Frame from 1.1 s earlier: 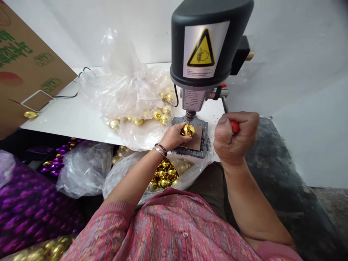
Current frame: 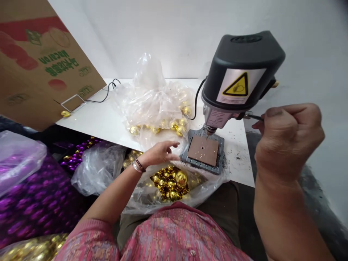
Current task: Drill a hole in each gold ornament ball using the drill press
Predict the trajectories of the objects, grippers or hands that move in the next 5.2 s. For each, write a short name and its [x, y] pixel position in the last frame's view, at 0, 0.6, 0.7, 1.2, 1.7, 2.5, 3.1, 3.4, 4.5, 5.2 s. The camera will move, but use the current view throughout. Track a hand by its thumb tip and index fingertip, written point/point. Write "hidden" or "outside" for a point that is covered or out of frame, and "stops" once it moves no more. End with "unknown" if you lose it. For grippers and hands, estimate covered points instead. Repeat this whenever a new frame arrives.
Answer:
drill press lever with red grip: [264, 120] [267, 121] [268, 123] [269, 123] [273, 117] [273, 96] [268, 127] [256, 138] [265, 120] [267, 124]
gold ornament ball: hidden [157, 128] [163, 131] [185, 137] [196, 142] [201, 142] [204, 143] [204, 144] hidden hidden
left hand: [178, 156]/[179, 145] [159, 133]/[158, 127] [165, 136]/[163, 131] [186, 137]/[188, 127] [201, 147]/[199, 138] [205, 149]/[203, 139] [207, 151]/[206, 138] [206, 151]/[206, 138] [182, 145]/[181, 141] [183, 129]/[181, 130]
right hand: [269, 109]/[266, 118] [266, 115]/[266, 123] [266, 117]/[263, 122] [263, 117]/[262, 124] [266, 102]/[275, 120] [292, 57]/[294, 83] [255, 122]/[261, 129] [246, 140]/[244, 138] [273, 111]/[271, 119] [268, 120]/[258, 122]

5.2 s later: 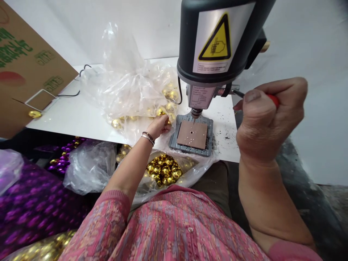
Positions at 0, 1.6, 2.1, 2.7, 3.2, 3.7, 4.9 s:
drill press lever with red grip: [253, 98] hidden hidden [240, 119] [237, 119] [250, 91] hidden
gold ornament ball: [167, 121] [188, 126] [193, 128] [194, 129] [194, 129] [176, 162] hidden
gold ornament ball: hidden [155, 125] [155, 125] [155, 125] [155, 125] [155, 125] [180, 125]
left hand: [170, 116]/[168, 118] [194, 132]/[190, 123] [198, 135]/[195, 123] [198, 136]/[197, 129] [198, 136]/[197, 128] [173, 142]/[173, 133] [181, 125]/[180, 123]

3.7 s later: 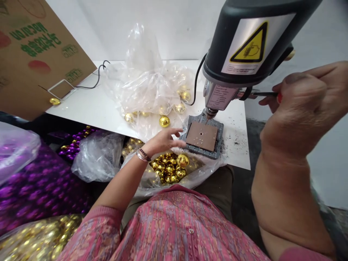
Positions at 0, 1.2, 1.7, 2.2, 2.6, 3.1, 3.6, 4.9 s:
drill press lever with red grip: [272, 95] hidden hidden [292, 64] [265, 116] [255, 122] [268, 99] [271, 106]
gold ornament ball: [164, 121] [191, 125] [198, 127] [203, 129] [203, 130] [204, 130] [202, 129] hidden
left hand: [182, 140]/[183, 132] [192, 124]/[191, 123] [201, 132]/[197, 125] [203, 137]/[203, 124] [203, 137]/[204, 125] [204, 138]/[204, 128] [203, 137]/[202, 129] unknown

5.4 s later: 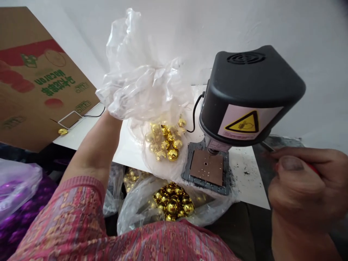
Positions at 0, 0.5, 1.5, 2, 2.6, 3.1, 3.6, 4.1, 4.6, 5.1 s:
drill press lever with red grip: [283, 154] [278, 153] [288, 116] [289, 123] [291, 133] [272, 171] [263, 166] [273, 149] [277, 146] [274, 148]
clear plastic bag of gold balls: [150, 98] [146, 120] stops
gold ornament ball: [172, 154] [172, 154] [202, 172] [213, 165] [215, 166] [211, 165] [210, 166] [209, 168] hidden hidden
left hand: [133, 70]/[146, 76] [103, 114]/[102, 104] [200, 163]/[198, 161] [207, 163]/[204, 154] [211, 167]/[207, 152] [210, 167]/[209, 153] [210, 167]/[207, 153] [210, 167]/[208, 155] [170, 152]/[173, 149] [174, 158]/[177, 148]
right hand: [279, 156]/[265, 155] [282, 159]/[269, 156] outside/[311, 102] unknown

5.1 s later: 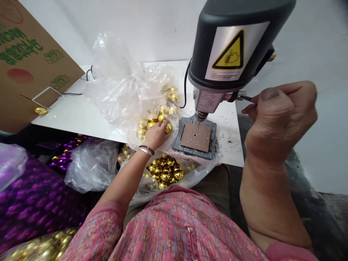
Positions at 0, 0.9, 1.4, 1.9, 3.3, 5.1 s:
drill press lever with red grip: [253, 100] [262, 76] [267, 63] [248, 122] [252, 102] hidden
gold ornament ball: [167, 128] [190, 129] [196, 130] [196, 131] hidden hidden
gold ornament ball: [150, 142] [150, 142] [150, 142] [150, 142] hidden [195, 128]
left hand: [165, 133]/[168, 123] [195, 131]/[194, 129] [199, 137]/[195, 124] [199, 138]/[197, 125] [155, 144]/[160, 141] [197, 133]/[194, 128]

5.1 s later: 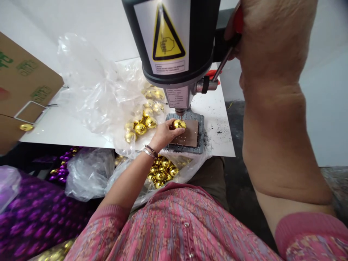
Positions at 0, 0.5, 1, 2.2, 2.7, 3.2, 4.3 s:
drill press lever with red grip: hidden hidden [221, 116] [225, 88] [222, 89] [228, 79] [229, 73]
gold ornament ball: [151, 123] [151, 123] [151, 123] [151, 123] [155, 123] [165, 128] [183, 128]
left hand: [184, 129]/[181, 124] [186, 134]/[183, 120] [187, 134]/[186, 124] [155, 136]/[156, 130] [157, 125]/[155, 123] [167, 128]/[168, 128] [188, 135]/[186, 123]

